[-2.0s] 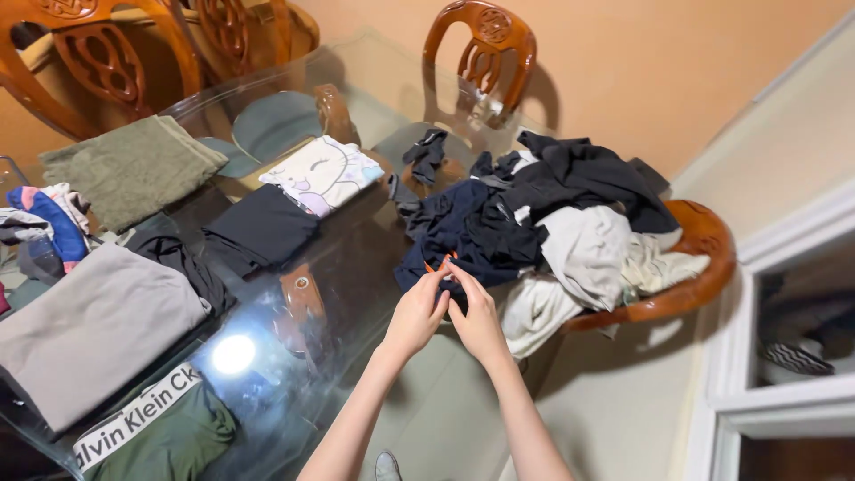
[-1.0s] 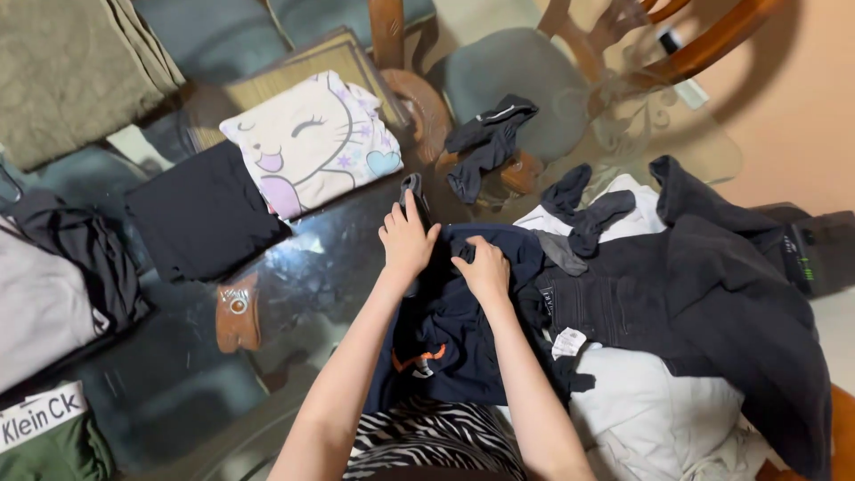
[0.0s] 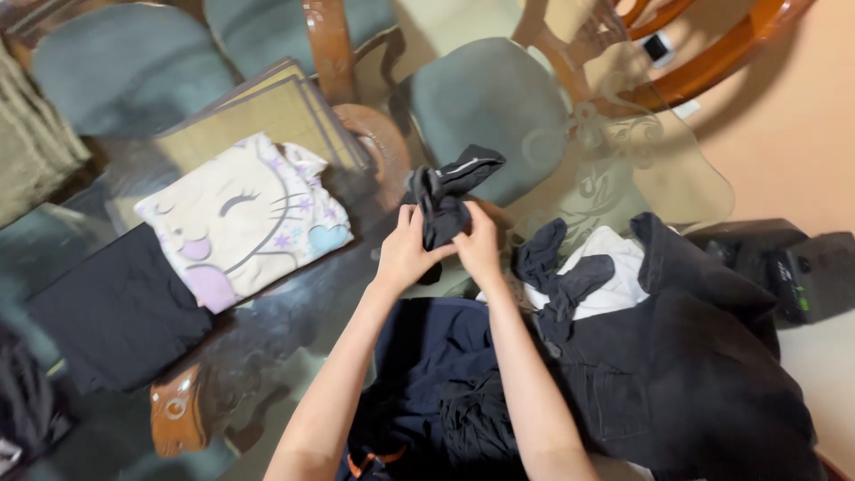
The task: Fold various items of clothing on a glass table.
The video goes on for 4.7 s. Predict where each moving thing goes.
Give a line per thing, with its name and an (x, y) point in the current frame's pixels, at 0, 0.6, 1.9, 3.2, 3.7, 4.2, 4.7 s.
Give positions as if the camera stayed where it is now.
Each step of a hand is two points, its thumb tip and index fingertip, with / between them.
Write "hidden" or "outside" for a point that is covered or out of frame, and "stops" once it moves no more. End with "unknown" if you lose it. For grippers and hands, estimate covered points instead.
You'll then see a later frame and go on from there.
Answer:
bunch of dark socks: (445, 200) (422, 176) (465, 201) outside outside outside outside
left hand: (447, 240)/(423, 206) (445, 202)/(441, 174) (473, 194)/(458, 171) outside outside outside outside
right hand: (449, 222)/(450, 202) (450, 191)/(453, 179) (494, 198)/(499, 188) outside outside outside outside

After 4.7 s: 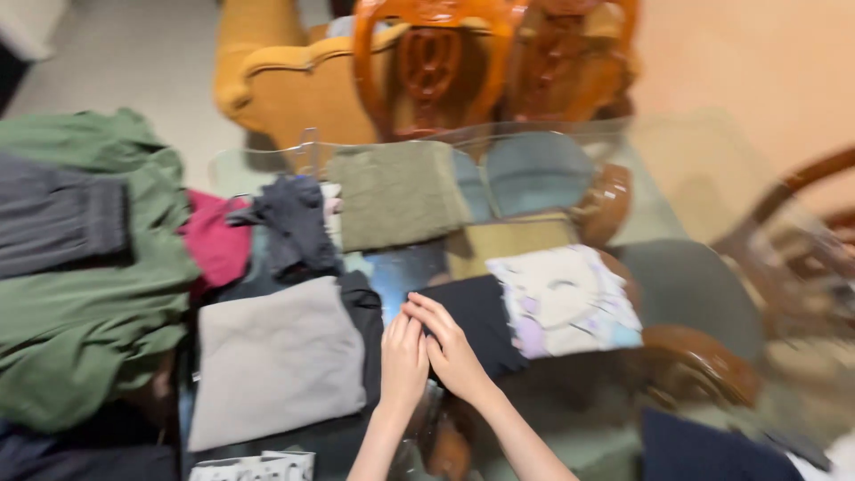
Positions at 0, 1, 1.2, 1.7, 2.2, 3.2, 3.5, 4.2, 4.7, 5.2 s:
gray sock: hidden (741, 428) (777, 436) (616, 364) (347, 327) (242, 224) (210, 229) stops
black garment with white tag: outside outside outside outside hidden hidden hidden outside (604, 476) (620, 432)
left hand: (423, 332)/(421, 306) (720, 441)/(729, 409) (735, 433)/(743, 387) (578, 371)/(575, 373) (339, 333)/(336, 324) (270, 270)/(263, 251) (370, 316)/(366, 292) outside (634, 398)/(624, 396) (640, 407)/(619, 365)
right hand: (428, 338)/(408, 305) (732, 443)/(728, 421) (755, 427)/(760, 414) (655, 363)/(656, 340) (364, 323)/(360, 272) (274, 265)/(262, 233) (370, 316)/(359, 289) outside outside (707, 446)/(716, 419)

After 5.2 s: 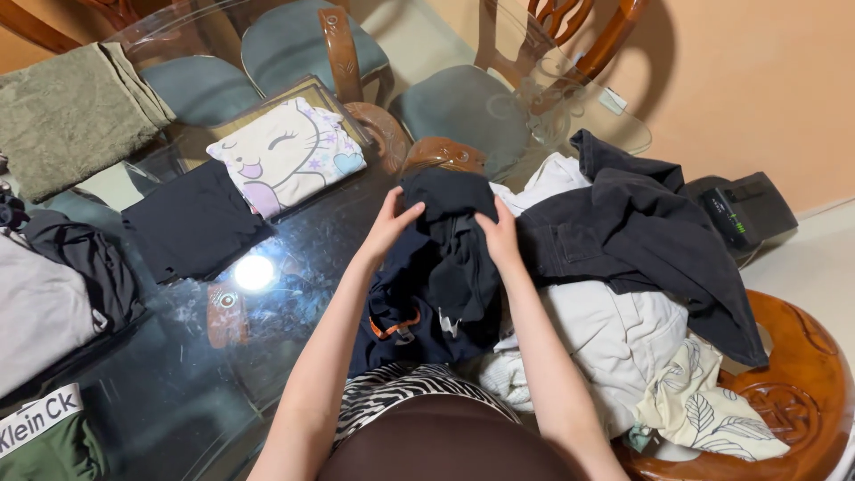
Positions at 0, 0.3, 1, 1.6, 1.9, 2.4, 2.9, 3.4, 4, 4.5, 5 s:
black garment with white tag: (452, 247) (446, 210) (295, 283) (238, 331) (265, 319) (236, 308) (252, 296) (255, 303) (253, 290) (270, 287) (291, 286)
left hand: (420, 205)/(407, 185) (413, 252)/(412, 231) (188, 339)/(193, 335) (65, 398)/(70, 392) (150, 353)/(140, 344) (109, 321)/(121, 304) (121, 357)/(109, 330) (38, 377)/(54, 343) (109, 353)/(127, 330) (142, 365)/(195, 337) (158, 381)/(112, 326)
right hand: (476, 213)/(479, 193) (483, 179)/(448, 180) (300, 294)/(311, 269) (205, 314)/(211, 312) (249, 294)/(263, 273) (140, 325)/(120, 286) (161, 276)/(149, 289) (222, 291)/(217, 300) (194, 303)/(194, 273) (194, 263)/(157, 285) (170, 305)/(191, 315)

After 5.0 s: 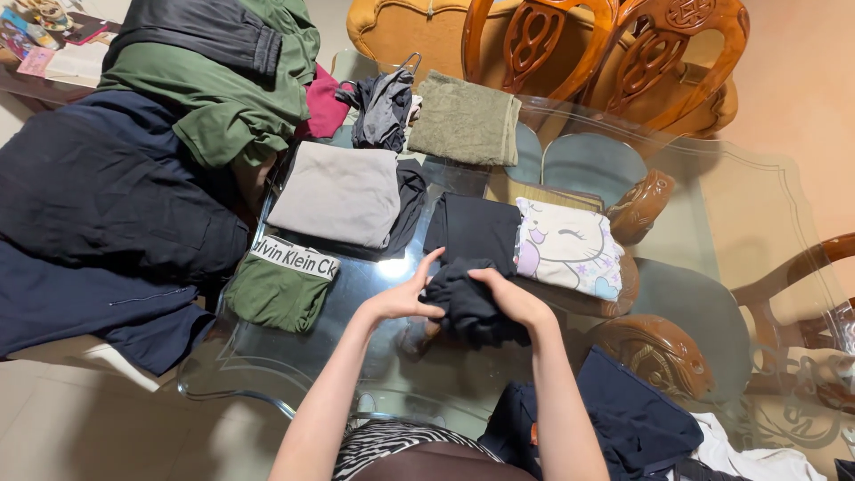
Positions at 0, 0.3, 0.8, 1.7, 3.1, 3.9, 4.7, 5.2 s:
black garment with white tag: (478, 305) (468, 316) (478, 321) (466, 281) (466, 281) (438, 284) (431, 255) (470, 250)
left hand: (441, 315)/(446, 255) (443, 305)/(431, 300) (460, 313)/(429, 314) (422, 226)/(408, 221) (438, 278)/(431, 280) (413, 205)/(405, 220) (366, 218)/(360, 201) (415, 239)/(410, 212)
right hand: (478, 272)/(467, 284) (497, 287)/(511, 292) (514, 270)/(520, 270) (484, 264)/(465, 258) (511, 247)/(515, 249) (492, 270)/(506, 271) (534, 222)/(542, 214) (526, 185)/(525, 177)

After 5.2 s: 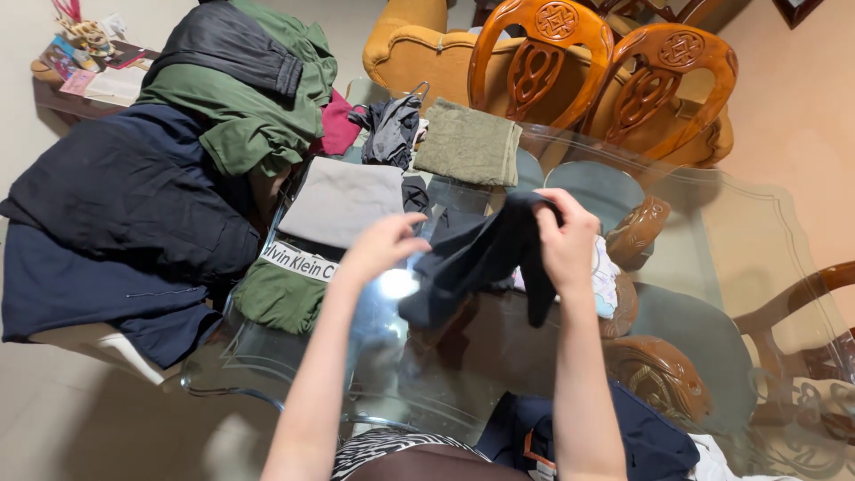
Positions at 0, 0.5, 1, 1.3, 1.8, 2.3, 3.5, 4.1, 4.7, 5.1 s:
black garment with white tag: (481, 261) (449, 253) (316, 293) (155, 290) outside outside outside outside outside outside
left hand: (426, 247)/(423, 220) (439, 312)/(380, 271) (275, 347)/(259, 342) (22, 406)/outside outside outside outside outside outside outside
right hand: (540, 200)/(539, 192) (462, 170)/(462, 171) (290, 190)/(303, 201) (134, 168)/(147, 170) outside outside outside outside outside outside

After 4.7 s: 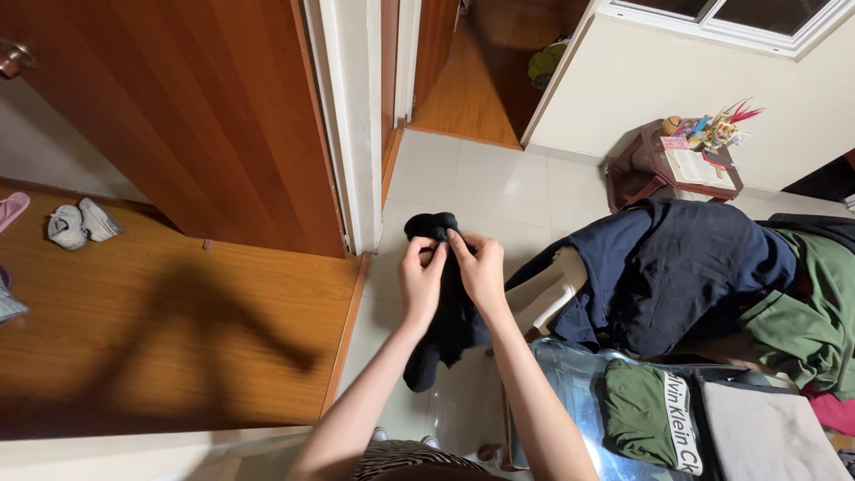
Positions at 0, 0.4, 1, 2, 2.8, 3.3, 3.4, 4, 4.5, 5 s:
black garment with white tag: (444, 301) (438, 289) (425, 296) (413, 263) (401, 266) (428, 265) (434, 269) (444, 352) outside outside
left hand: (441, 244)/(437, 245) (402, 239)/(411, 254) (432, 250)/(417, 208) (421, 225)/(413, 214) (360, 227)/(360, 205) (363, 239)/(363, 228) (374, 236)/(376, 225) (432, 245)/(442, 256) (529, 402)/(617, 478) outside
right hand: (452, 231)/(454, 239) (480, 225)/(480, 235) (441, 259)/(435, 258) (439, 280)/(446, 267) (487, 245)/(488, 238) (498, 261)/(496, 250) (498, 265)/(502, 239) (559, 366)/(485, 330) outside outside

